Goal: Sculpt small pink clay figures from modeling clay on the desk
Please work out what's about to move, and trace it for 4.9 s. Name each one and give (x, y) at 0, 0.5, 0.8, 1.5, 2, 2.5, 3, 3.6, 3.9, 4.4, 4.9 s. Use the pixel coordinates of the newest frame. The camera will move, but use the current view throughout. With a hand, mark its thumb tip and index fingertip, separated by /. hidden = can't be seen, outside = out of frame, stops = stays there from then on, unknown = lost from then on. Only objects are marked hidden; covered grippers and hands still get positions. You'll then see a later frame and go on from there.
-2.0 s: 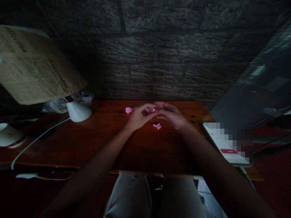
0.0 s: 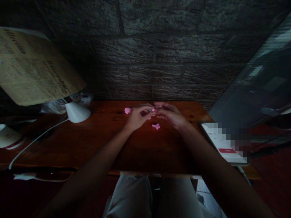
pink clay lower body with legs: (156, 126) (156, 126) (156, 126) (153, 111) (152, 107) stops
tiny pink clay piece: (153, 110) (153, 110) (154, 109) (156, 107) (157, 105) (156, 105) stops
left hand: (154, 112)/(155, 109) (154, 112)/(155, 110) (156, 122)/(158, 113) (151, 113)/(154, 110) (150, 109)/(153, 106) stops
right hand: (155, 110)/(154, 104) (154, 110)/(153, 105) (159, 107)/(158, 103) (160, 106)/(159, 103) (156, 108)/(157, 104) stops

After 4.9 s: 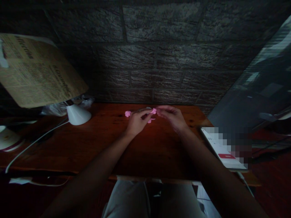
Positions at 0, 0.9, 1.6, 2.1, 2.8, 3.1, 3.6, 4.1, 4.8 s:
pink clay lower body with legs: (154, 111) (153, 111) (153, 110) (151, 108) (153, 113) (153, 116) (157, 122) stops
left hand: (152, 114)/(156, 111) (151, 113)/(155, 110) (151, 113)/(155, 110) (150, 110)/(150, 107) (152, 114)/(150, 112) (154, 115)/(152, 113) (151, 115)/(152, 115) (151, 115)/(152, 115) (147, 116)/(148, 114)
right hand: (157, 111)/(157, 108) (154, 114)/(154, 109) (155, 113)/(153, 109) (157, 109)/(156, 109) (152, 118)/(149, 111) (154, 117)/(151, 116) (159, 122)/(155, 124) (160, 122)/(156, 121) (165, 112)/(161, 112)

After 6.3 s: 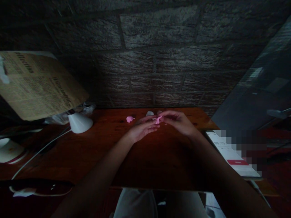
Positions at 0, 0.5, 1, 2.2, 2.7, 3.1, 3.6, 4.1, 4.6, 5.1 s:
pink clay lower body with legs: (158, 121) (158, 121) (157, 120) (156, 117) (156, 117) (160, 120) (162, 126) stops
pink clay head and torso with arms: (151, 125) (151, 125) (151, 125) (151, 125) (151, 125) (151, 125) (151, 123) (155, 119) (159, 120) (159, 119)
left hand: (158, 121)/(159, 118) (158, 122)/(158, 119) (157, 121)/(157, 118) (156, 121)/(156, 116) (156, 120)/(156, 117) (146, 116)/(146, 115) (151, 126)/(152, 121) (156, 123)/(155, 116) (160, 125)/(158, 115) (157, 121)/(154, 114)
right hand: (161, 119)/(158, 117) (159, 120)/(157, 118) (158, 119)/(156, 119) (158, 116)/(157, 112) (156, 117)/(157, 113) (160, 119)/(159, 117) (162, 125)/(159, 125) (163, 118)/(162, 118) (160, 116)/(157, 115) (160, 116)/(158, 115)

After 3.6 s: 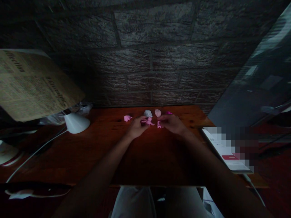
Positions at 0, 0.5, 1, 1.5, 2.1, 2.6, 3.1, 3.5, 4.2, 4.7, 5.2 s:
pink clay head and torso with arms: (149, 122) (152, 118) (156, 119) (156, 118) (155, 118) (154, 116) (156, 118) (160, 120) stops
left hand: (148, 125)/(150, 120) (153, 122)/(152, 115) (157, 124)/(155, 114) (155, 120)/(152, 113) (154, 121)/(151, 115) (154, 120)/(150, 113) (157, 124)/(154, 115) (157, 125)/(155, 118) (160, 128)/(160, 120) (160, 128)/(160, 121) (160, 128)/(160, 123)
right hand: (160, 124)/(157, 124) (160, 117)/(159, 117) (157, 115)/(155, 115) (157, 115)/(155, 114) (156, 117)/(154, 117) (156, 117)/(154, 117) (158, 122)/(157, 123) (163, 123)/(161, 123) (162, 125)/(160, 125) stops

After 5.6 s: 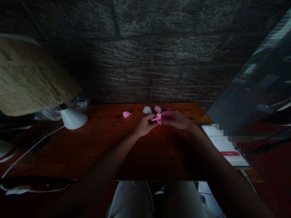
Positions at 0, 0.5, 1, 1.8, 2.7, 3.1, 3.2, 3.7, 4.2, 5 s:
left hand: (159, 123)/(159, 120) (159, 124)/(159, 119) (159, 124)/(159, 121) (159, 124)/(159, 121) (151, 116)/(150, 112) (143, 105)/(144, 110) (142, 105)/(143, 112) (147, 109)/(145, 117) (148, 110)/(146, 116) (149, 112)/(148, 110)
right hand: (159, 121)/(158, 121) (160, 121)/(159, 120) (160, 121)/(158, 120) (161, 122)/(159, 120) (166, 109)/(167, 116) (167, 106)/(169, 116) (167, 105)/(169, 115) (165, 109)/(164, 113) (161, 120)/(157, 113) (159, 117)/(159, 113)

